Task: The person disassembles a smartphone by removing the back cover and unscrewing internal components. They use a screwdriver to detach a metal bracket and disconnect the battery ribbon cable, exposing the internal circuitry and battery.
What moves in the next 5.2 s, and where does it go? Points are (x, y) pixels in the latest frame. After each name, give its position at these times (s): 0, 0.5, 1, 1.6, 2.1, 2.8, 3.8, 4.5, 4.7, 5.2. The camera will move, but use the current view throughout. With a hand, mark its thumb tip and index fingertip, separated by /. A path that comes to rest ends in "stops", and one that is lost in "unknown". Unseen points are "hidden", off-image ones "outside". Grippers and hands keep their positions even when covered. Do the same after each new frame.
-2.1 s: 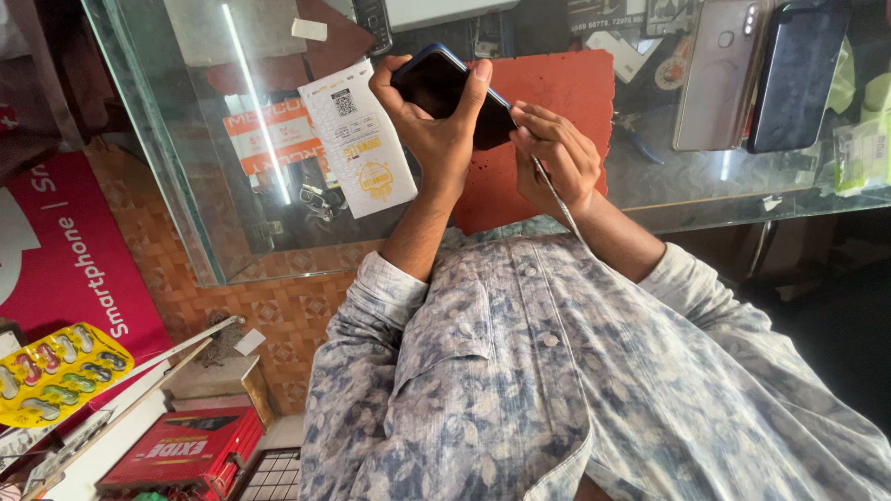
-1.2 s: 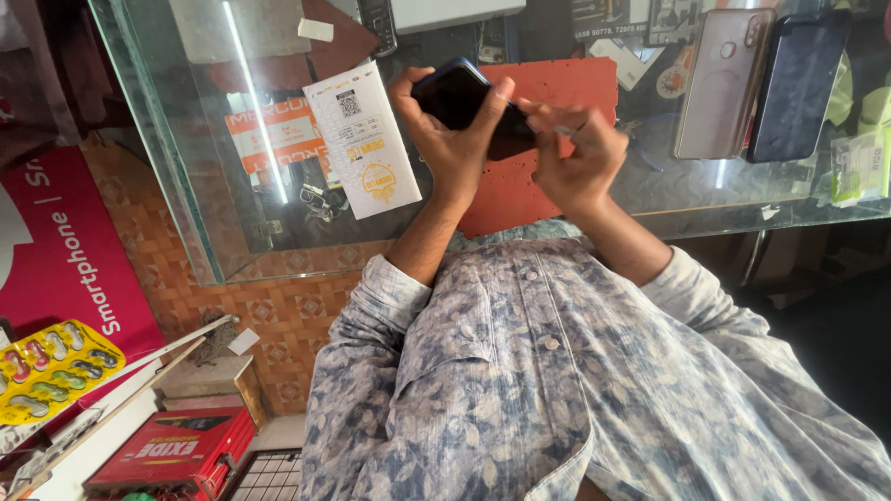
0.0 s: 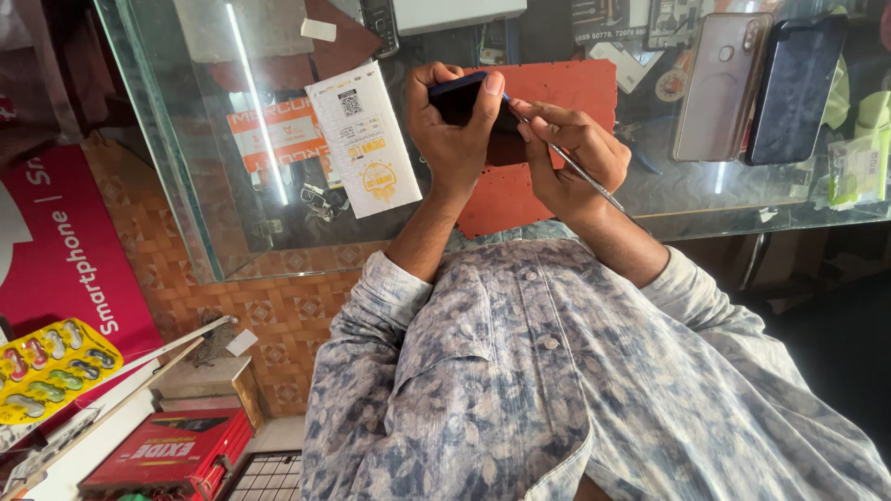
black smartphone body: (476, 111) (473, 114) (498, 126) (530, 147) (540, 140) (538, 161) (540, 148) (473, 110) stops
blue phone back cover: (473, 89) (470, 92) (499, 121) (532, 141) (541, 133) (537, 157) (537, 141) (473, 108) (471, 108) (472, 99)
thin metal pry tool: (576, 168) (571, 176) (688, 230) (676, 220) (640, 184) (587, 239) (632, 161) (638, 149) (617, 168) (590, 211)
left hand: (495, 81)/(455, 80) (501, 88)/(455, 88) (544, 127)/(491, 113) (568, 150)/(520, 126) (584, 153)/(531, 124) (574, 174)/(548, 140) (588, 170)/(543, 124) (477, 112)/(436, 67) (494, 114)/(399, 64) (506, 114)/(416, 79)
right hand: (529, 120)/(540, 131) (523, 118)/(533, 127) (588, 172)/(600, 180) (587, 162)/(603, 172) (585, 145)/(601, 159) (554, 156)/(570, 183) (565, 143)/(588, 144) (570, 151)/(591, 151) (566, 144)/(579, 147) (536, 141)/(548, 155)

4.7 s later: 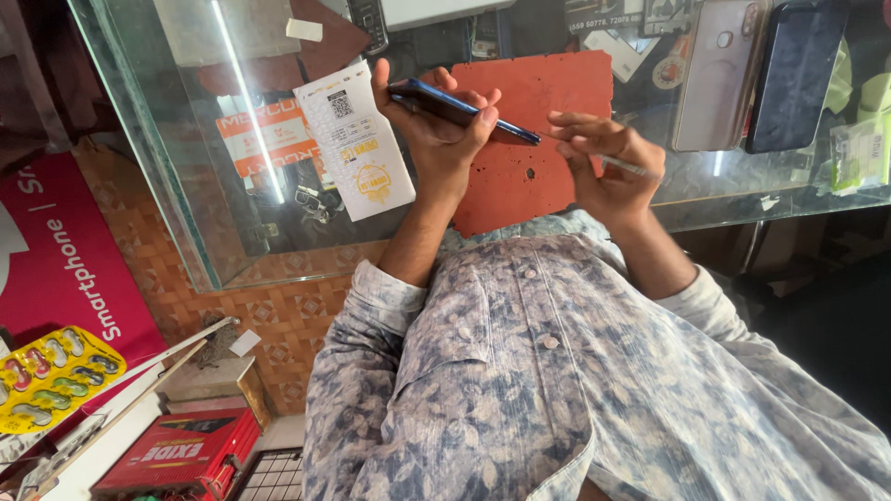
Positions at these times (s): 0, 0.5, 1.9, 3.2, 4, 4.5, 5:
black smartphone body: (461, 111) (459, 109) (477, 103) (466, 125) (470, 129) (510, 115) (533, 105)
blue phone back cover: (464, 106) (465, 96) (484, 84) (490, 99) (483, 112) (517, 103) (532, 101)
thin metal pry tool: (615, 163) (588, 208) (574, 185) (558, 148) (538, 152) (573, 129) (581, 117)
left hand: (488, 111)/(388, 63) (500, 110)/(406, 77) (534, 127)/(441, 76) (459, 150)/(413, 32) (451, 112)/(433, 60) (491, 123)/(463, 90) (484, 130)/(466, 87)
right hand: (562, 140)/(575, 142) (531, 138)/(543, 152) (514, 115)/(532, 127) (529, 133)/(530, 119) (492, 179)/(516, 134) (533, 164)/(554, 117) (548, 165)/(557, 108)

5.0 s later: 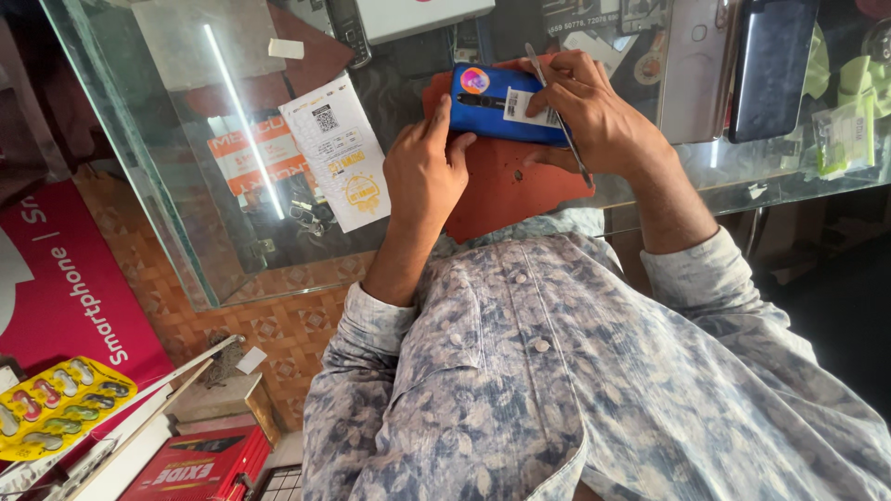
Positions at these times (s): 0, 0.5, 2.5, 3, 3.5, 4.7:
blue phone back cover: (512, 104) (509, 135) (507, 150) (525, 158) (516, 167) (513, 169)
thin metal pry tool: (560, 117) (548, 174) (614, 87) stops
orange screwdriver: hidden hidden hidden hidden (749, 72) (514, 120)
left hand: (468, 136)/(447, 95) (466, 138)/(465, 110) (488, 172)/(446, 91) (505, 159)/(462, 79) (494, 154)/(461, 110) (467, 150)/(462, 126)
right hand: (533, 166)/(537, 110) (530, 173)/(529, 162) unknown

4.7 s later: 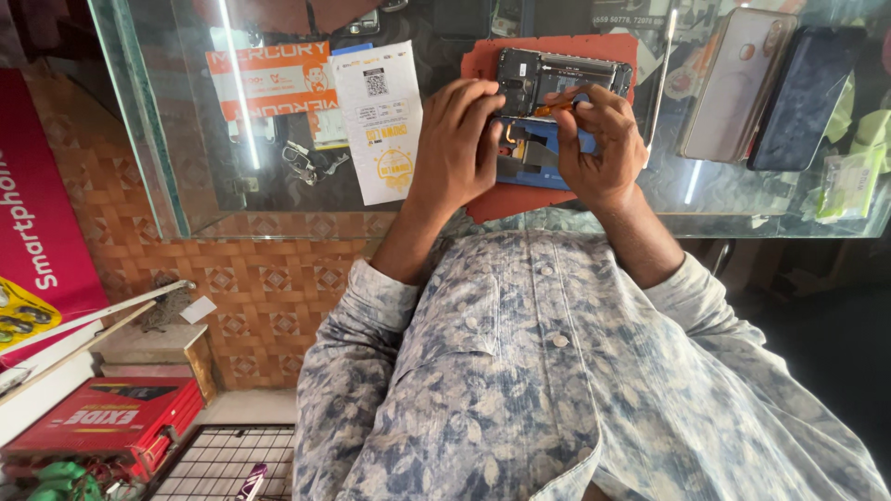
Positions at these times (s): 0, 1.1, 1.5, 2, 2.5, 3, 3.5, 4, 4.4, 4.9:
orange screwdriver: (560, 102) (536, 103) (548, 98) (550, 102) (573, 86) (576, 72) (598, 60) (598, 60) (613, 57) (618, 66)
left hand: (497, 125)/(499, 98) (503, 118)/(511, 73) (506, 117)/(511, 77) (505, 119)/(510, 77) (518, 121)/(517, 96) (511, 120)/(515, 98) (519, 119)/(521, 104) (525, 104)/(516, 86) (542, 134)/(537, 93) (493, 129)/(501, 122)
right hand: (562, 109)/(588, 103) (539, 119)/(556, 103) (532, 107)/(563, 75) (534, 113)/(569, 83) (564, 97)/(617, 52) (561, 91)/(616, 45) (580, 77)/(647, 31) (583, 76)/(647, 28) (600, 69)/(661, 18) (595, 81)/(669, 44)

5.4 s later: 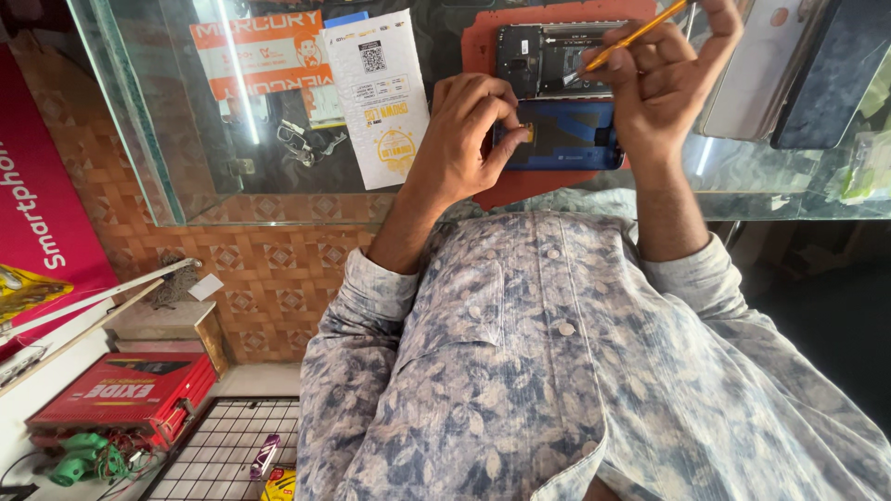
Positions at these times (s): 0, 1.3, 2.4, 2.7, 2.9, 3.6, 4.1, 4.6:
blue phone back cover: (557, 135) (559, 134) (558, 149) (556, 139) (560, 137) (553, 134) (549, 135) (578, 143)
orange screwdriver: (638, 33) (647, 52) (659, 48) (598, 55) (638, 42) (644, 56) (589, 54) hidden
white paper slip with QR code: (377, 100) (361, 105) (357, 112) stops
left hand: (523, 133)/(506, 124) (450, 86)/(462, 73) (497, 122)/(491, 108) (500, 124)/(494, 106) (493, 118)/(489, 105) (492, 106)/(469, 115) (486, 96)/(468, 102) (487, 92)/(491, 68)
right hand: (616, 49)/(703, 4) (634, 61)/(707, 3) (640, 55)/(724, 21) (584, 62)/(644, 36) (627, 44)/(724, 14) (635, 62)/(763, 37) (615, 49)/(742, 38) (580, 30)/outside

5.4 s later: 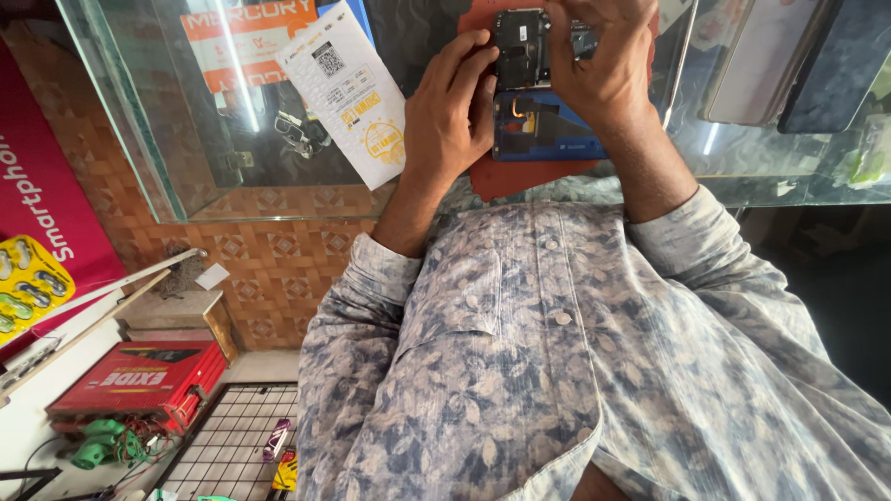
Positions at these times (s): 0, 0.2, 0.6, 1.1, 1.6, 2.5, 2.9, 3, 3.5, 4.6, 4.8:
left hand: (489, 75)/(491, 51) (490, 78)/(493, 54) (494, 79)/(496, 57) (506, 87)/(496, 63) (512, 46)/(504, 21) (512, 48)/(502, 26) (515, 20)/(513, 4) (525, 10)/outside outside (555, 92)/(554, 77) (557, 96)/(546, 65)
right hand: (558, 5)/outside (548, 5)/outside (546, 7)/outside (550, 2)/outside outside outside outside outside outside outside outside

